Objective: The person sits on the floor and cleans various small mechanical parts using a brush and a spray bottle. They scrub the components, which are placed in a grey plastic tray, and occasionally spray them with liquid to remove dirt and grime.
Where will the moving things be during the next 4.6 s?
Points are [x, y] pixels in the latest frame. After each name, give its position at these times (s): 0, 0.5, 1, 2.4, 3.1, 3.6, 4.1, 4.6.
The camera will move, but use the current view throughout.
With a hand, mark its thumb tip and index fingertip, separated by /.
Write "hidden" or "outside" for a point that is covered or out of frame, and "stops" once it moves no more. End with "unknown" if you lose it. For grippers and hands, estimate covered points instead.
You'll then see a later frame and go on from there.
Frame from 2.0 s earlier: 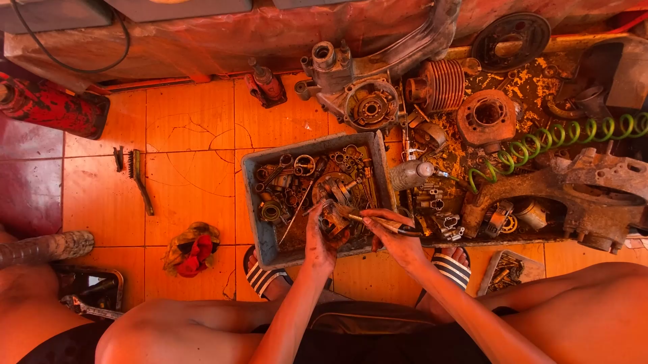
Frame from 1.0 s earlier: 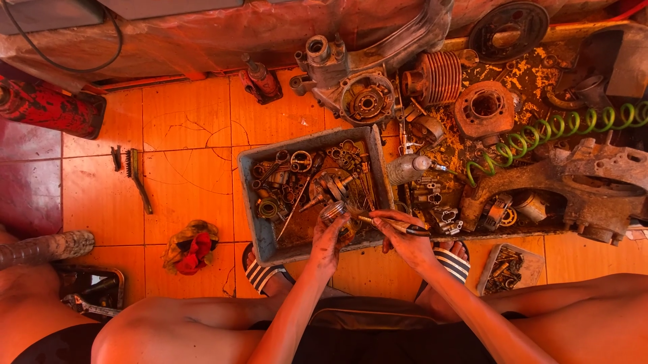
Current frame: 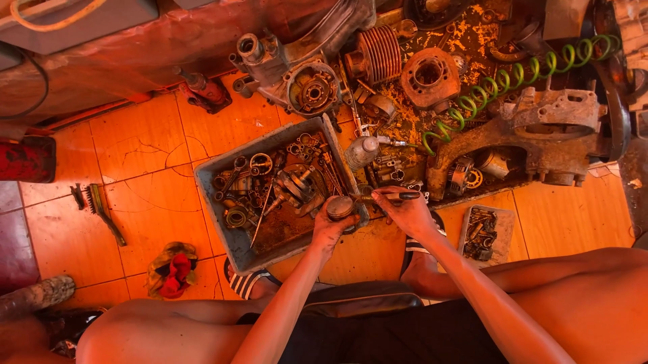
metal piston: [340, 208] [343, 204] [342, 207] [325, 215] [254, 209] [243, 196] [271, 187] [262, 190]
paintbrush with black-tipped wooden handle: [387, 196] [383, 201] [375, 200] [350, 198] [276, 221] [267, 229] [274, 188] [287, 192]
left hand: [364, 215]/[347, 198] [363, 210]/[345, 193] [362, 211]/[344, 195] [350, 224]/[325, 202] [210, 186]/[239, 181] [234, 183]/[243, 173] [247, 180]/[252, 177] [230, 176]/[251, 185]
right hand: [374, 193]/[373, 191] [376, 200]/[378, 192] [370, 200]/[366, 191] [338, 197]/[334, 198] [260, 227]/[257, 215] [253, 227]/[254, 219] [260, 186]/[262, 179] [269, 194]/[271, 188]

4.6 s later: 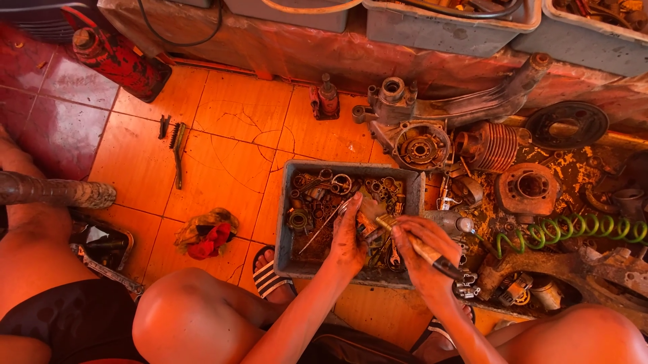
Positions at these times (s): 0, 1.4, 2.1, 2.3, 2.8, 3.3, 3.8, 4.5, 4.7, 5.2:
left hand: [358, 197]/[348, 206] [358, 207]/[370, 208] [351, 211]/[354, 205] [350, 208]/[361, 207] [339, 202]/[375, 201] [341, 193]/[348, 202] [354, 201]/[357, 205] [336, 203]/[341, 200] [357, 206]/[356, 197] [358, 204]/[357, 196]
right hand: [394, 233]/[397, 228] [403, 227]/[405, 222] [395, 235]/[395, 227] [387, 242]/[388, 237] [400, 231]/[399, 227] [397, 226]/[396, 224] [387, 231]/[389, 229] [398, 229]/[398, 228] [399, 232]/[399, 227] [404, 232]/[405, 228]

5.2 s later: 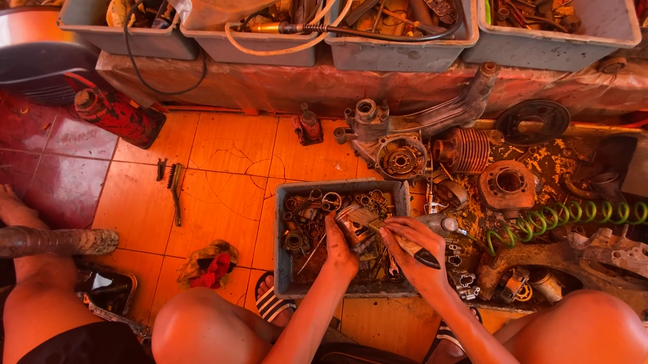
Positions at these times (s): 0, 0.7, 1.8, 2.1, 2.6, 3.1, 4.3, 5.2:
metal piston: [353, 226] [350, 222] [343, 234] [341, 237] [341, 237] [342, 238] stops
paintbrush with black-tipped wooden handle: [399, 240] [399, 238] [405, 251] [401, 252] [397, 256] [389, 261] [384, 255] [398, 249]
left hand: [341, 212]/[341, 206] [329, 206]/[343, 210] [322, 228]/[335, 209] [326, 220]/[339, 211] [326, 227]/[332, 217] [313, 225]/[326, 223] [322, 227]/[337, 226] [329, 212]/[344, 221]
right hand: [382, 229]/[382, 226] [380, 228]/[379, 226] [383, 239]/[381, 241] [383, 239]/[378, 239] [380, 244]/[373, 245] [371, 256]/[370, 251] [372, 254]/[367, 245] [382, 237]/[378, 236]

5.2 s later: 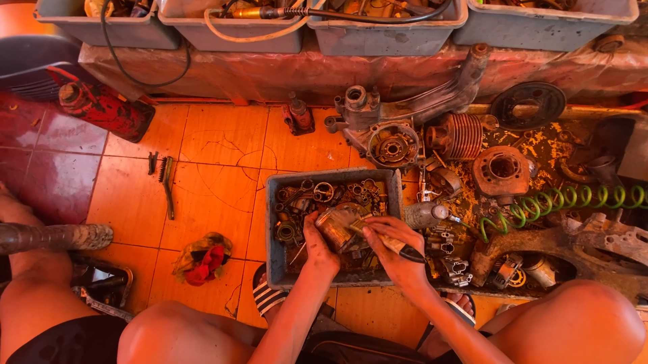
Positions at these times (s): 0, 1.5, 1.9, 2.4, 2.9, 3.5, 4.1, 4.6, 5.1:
paintbrush with black-tipped wooden handle: [383, 239] [382, 243] [360, 264] [363, 257] [361, 258] [361, 264] [355, 266] [366, 257] [361, 262]
left hand: [316, 203]/[333, 211] [303, 209]/[317, 202] [321, 208]/[345, 215] [323, 212]/[341, 211] [315, 214]/[334, 208] [312, 215]/[324, 211] [326, 216]/[329, 215] [320, 220]/[316, 223] [327, 213]/[336, 210]
right hand: [367, 227]/[363, 227] [366, 237]/[366, 232] [352, 265]/[337, 253] [346, 255]/[340, 248] [356, 264]/[342, 253] [368, 267]/[347, 246] [342, 256]/[344, 250] [351, 256]/[346, 249] [344, 256]/[341, 253]

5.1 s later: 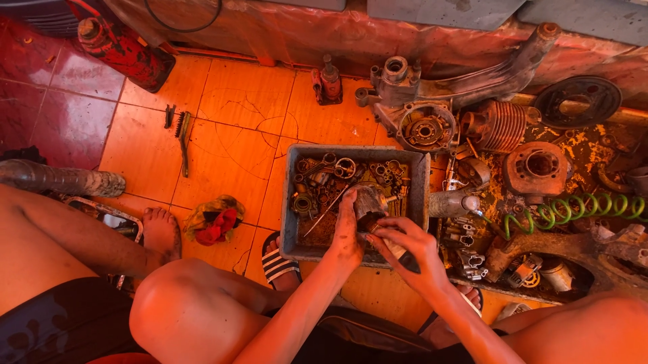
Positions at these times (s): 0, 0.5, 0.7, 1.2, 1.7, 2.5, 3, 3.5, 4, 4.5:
metal piston: [370, 207] [365, 211] [361, 212] [365, 197] [366, 193] [369, 203] [367, 221] [368, 222] [367, 217] [365, 216]
paintbrush with black-tipped wooden handle: [393, 246] [380, 253] [384, 241] [403, 210] [403, 191] [410, 212] [399, 253] [405, 254] [402, 245] [404, 239]
left hand: [358, 190]/[364, 188] [345, 198]/[369, 202] [342, 200]/[369, 203] [344, 182]/[365, 186] [344, 177]/[360, 177] [353, 180]/[376, 186] [358, 202]/[383, 206] [357, 206]/[380, 206] [342, 208]/[370, 207] [337, 207]/[367, 202]
right hand: [374, 237]/[372, 234] [371, 252]/[359, 234] [382, 245]/[364, 222] [379, 200]/[383, 198] [380, 179]/[379, 184] [385, 204]/[383, 201] [376, 252]/[376, 243] [379, 248]/[378, 240] [386, 240]/[380, 229] [382, 234]/[383, 223]

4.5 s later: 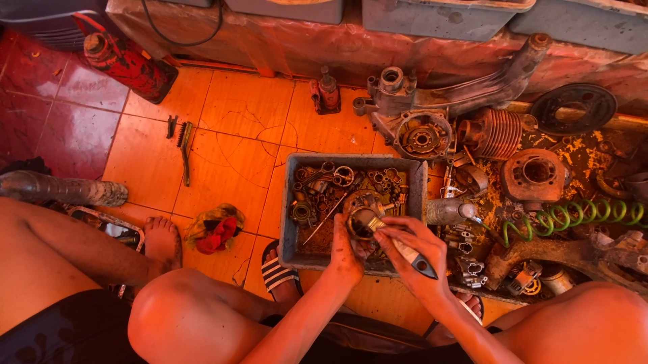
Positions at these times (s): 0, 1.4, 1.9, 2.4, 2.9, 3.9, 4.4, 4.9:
metal piston: [362, 222] [364, 228] [364, 227] [364, 229] [363, 232] [361, 231] [358, 232] [367, 251]
paintbrush with black-tipped wooden handle: [399, 245] [395, 254] [406, 239] [398, 250] [395, 250] [391, 255] [415, 232] [461, 260]
left hand: [334, 213]/[365, 209] [349, 211]/[338, 214] [343, 211]/[338, 215] [341, 215]/[340, 220] [340, 219]/[342, 214] [353, 210]/[368, 219] [345, 211]/[359, 223] [352, 229]/[360, 234]
right hand: [377, 240]/[378, 229] [374, 252]/[366, 242] [384, 237]/[384, 228] [382, 242]/[372, 236] [372, 252]/[367, 246] [370, 251]/[364, 244] [399, 228]/[400, 221] [452, 264]/[450, 255]

